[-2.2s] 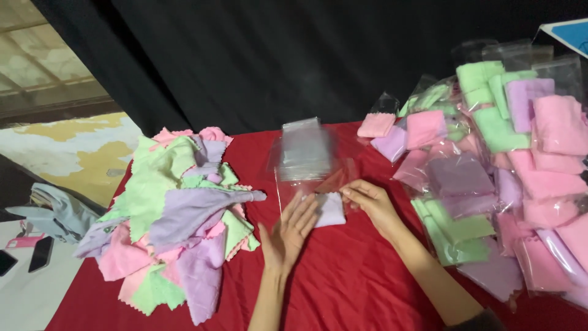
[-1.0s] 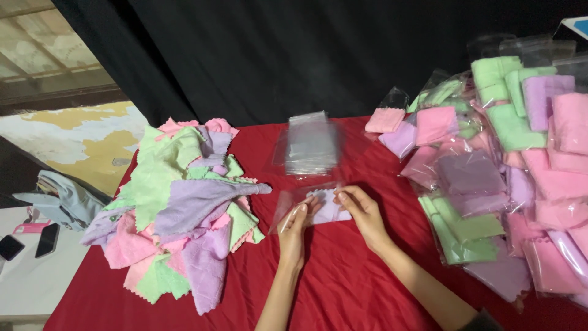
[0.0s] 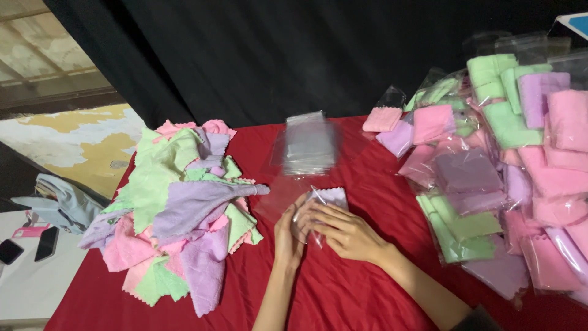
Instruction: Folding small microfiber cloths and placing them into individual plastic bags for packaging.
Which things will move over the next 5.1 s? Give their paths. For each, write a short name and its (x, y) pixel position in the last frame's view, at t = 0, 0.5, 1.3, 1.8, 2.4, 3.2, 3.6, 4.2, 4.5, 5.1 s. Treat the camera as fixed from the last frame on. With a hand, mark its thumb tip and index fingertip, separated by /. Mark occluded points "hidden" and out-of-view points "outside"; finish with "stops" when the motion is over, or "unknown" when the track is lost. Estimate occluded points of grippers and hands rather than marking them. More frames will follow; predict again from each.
folded lavender cloth: (331, 200) (331, 200) (336, 197) (340, 197) (327, 209) (328, 222) (330, 225) stops
clear plastic bag: (289, 210) (281, 198) (277, 198) (291, 198) (284, 203) (288, 200) (294, 194) (297, 199) (297, 199) (302, 201)
left hand: (294, 206)/(305, 195) (278, 201)/(285, 191) (273, 202)/(278, 191) (293, 204)/(299, 193) (285, 206)/(286, 191) (305, 210)/(296, 191) (317, 215)/(304, 190) (319, 216)/(305, 191) (322, 217)/(310, 191) (322, 217)/(310, 191)
right hand: (323, 230)/(308, 226) (334, 212)/(342, 195) (327, 206)/(333, 195) (325, 203)/(336, 193) (329, 214)/(336, 185) (331, 213)/(339, 204) (330, 216)/(329, 196) (330, 214)/(332, 206) stops

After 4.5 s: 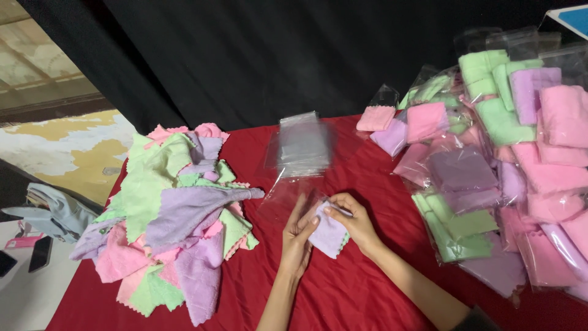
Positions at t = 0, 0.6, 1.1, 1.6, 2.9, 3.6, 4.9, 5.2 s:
folded lavender cloth: (328, 231) (326, 232) (318, 219) (309, 208) (291, 224) (301, 213) (329, 203) (440, 152)
clear plastic bag: (292, 202) (297, 205) (288, 210) (287, 199) (286, 223) (299, 213) (327, 195) (438, 149)
left hand: (318, 220)/(305, 194) (318, 221)/(305, 194) (314, 218)/(298, 195) (301, 211)/(296, 198) (256, 214)/(281, 196) (288, 213)/(321, 203) (321, 226)/(313, 213) (313, 220)/(309, 207)
right hand: (326, 210)/(329, 203) (325, 213)/(327, 204) (326, 215)/(337, 188) (320, 229)/(312, 205) (299, 269)/(287, 234) (308, 265)/(296, 218) (340, 211)/(340, 173) (443, 153)/(456, 133)

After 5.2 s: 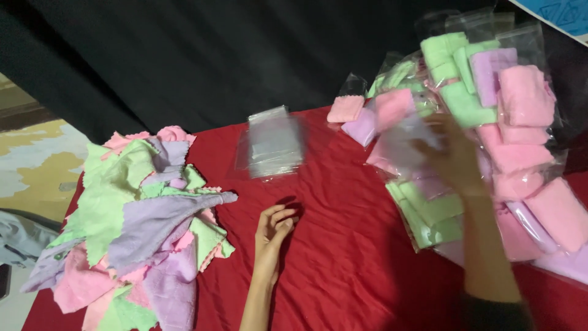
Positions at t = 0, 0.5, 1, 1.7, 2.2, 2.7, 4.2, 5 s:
folded lavender cloth: (409, 143) (436, 146) (429, 151) (437, 149) stops
clear plastic bag: (407, 140) (434, 144) (428, 148) (436, 146) stops
two-sided green and lavender cloth: (153, 222) (153, 222) (153, 222) (166, 214) (251, 212) (292, 227) (314, 223) (323, 221)
left hand: (289, 222)/(283, 208) (286, 219)/(283, 209) (207, 217)/(215, 213) (146, 212)/(146, 199) (255, 210)/(263, 203) (244, 227)/(250, 221) (271, 214)/(265, 219) (315, 215)/(309, 218)
right hand: (413, 142)/(424, 121) (461, 139)/(447, 134) (429, 150)/(427, 135) (395, 171)/(398, 146) (302, 220)/(290, 173) (345, 197)/(342, 193) (355, 181)/(353, 167) (353, 183)/(350, 172)

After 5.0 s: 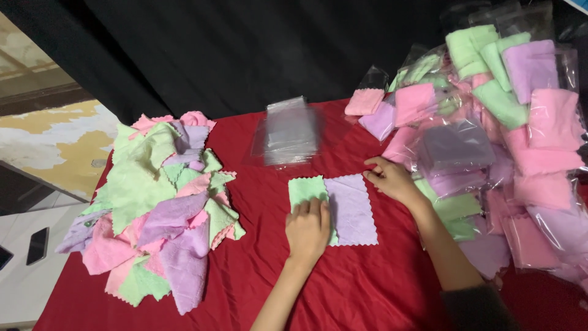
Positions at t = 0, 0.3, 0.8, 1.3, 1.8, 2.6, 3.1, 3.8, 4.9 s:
two-sided green and lavender cloth: (334, 211) (330, 212) (330, 212) (329, 212) (329, 212) (309, 211) (308, 210) (308, 210) (309, 217)
left hand: (326, 204)/(320, 207) (329, 220)/(306, 196) (322, 233)/(303, 201) (312, 229)/(300, 196) (306, 228)/(294, 201) (290, 214)/(291, 203) (284, 213)/(289, 203) (289, 215)/(291, 196) (277, 215)/(299, 207)
right hand: (367, 176)/(365, 165) (351, 194)/(353, 166) (353, 194)/(355, 167) (363, 227)/(378, 228) (360, 218)/(368, 214) (296, 245)/(295, 206) (289, 231)/(284, 211) (288, 253)/(288, 221) (341, 224)/(321, 220)

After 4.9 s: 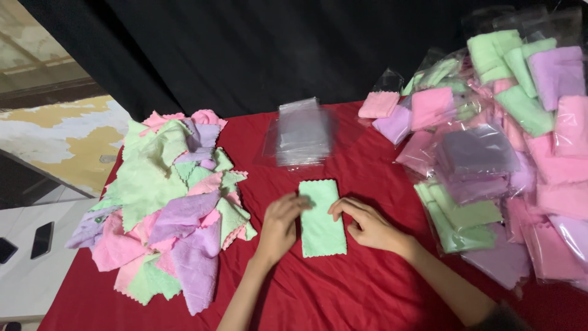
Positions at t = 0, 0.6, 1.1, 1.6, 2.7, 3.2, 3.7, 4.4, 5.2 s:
two-sided green and lavender cloth: (322, 218) (319, 199) stops
clear plastic bag: hidden hidden hidden (302, 130) (310, 191) (308, 203) (311, 195) (316, 205) (286, 207)
left hand: (289, 216)/(312, 208) (309, 223)/(302, 215) (309, 197)/(298, 200) (301, 139)/(295, 128) (289, 204)/(309, 202) (293, 211)/(302, 193) (293, 207)/(300, 196) (297, 209)/(302, 201) (269, 204)/(279, 189)
right hand: (354, 227)/(334, 222) (340, 203)/(339, 200) (340, 198)/(346, 188) (373, 181)/(369, 168) (351, 187)/(338, 180) (338, 200)/(343, 195) (339, 201)/(342, 193) (329, 209)/(330, 203) (324, 235)/(311, 221)

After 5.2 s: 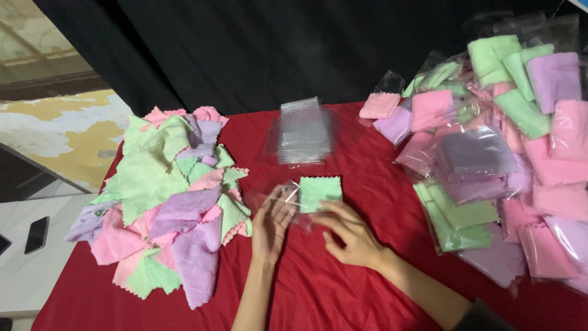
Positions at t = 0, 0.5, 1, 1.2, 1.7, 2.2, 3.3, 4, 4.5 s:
two-sided green and lavender cloth: (321, 193) (321, 193) (337, 186) (334, 193) (334, 206) (342, 200) (333, 208) (325, 215) (331, 223)
clear plastic bag: (287, 204) (269, 197) (271, 190) (273, 192) (277, 195) (283, 193) (282, 193) (285, 191) (296, 195)
left hand: (270, 200)/(280, 187) (266, 201)/(266, 181) (258, 203)/(249, 182) (259, 201)/(248, 181) (271, 202)/(258, 180) (278, 202)/(264, 182) (267, 200)/(264, 182) (304, 215)/(273, 187) (318, 224)/(286, 185)
right hand: (324, 232)/(313, 217) (332, 201)/(346, 185) (344, 200)/(356, 185) (335, 205)/(339, 185) (334, 201)/(339, 179) (346, 196)/(350, 183) (336, 202)/(339, 192) (324, 210)/(323, 198) (331, 209)/(335, 195)

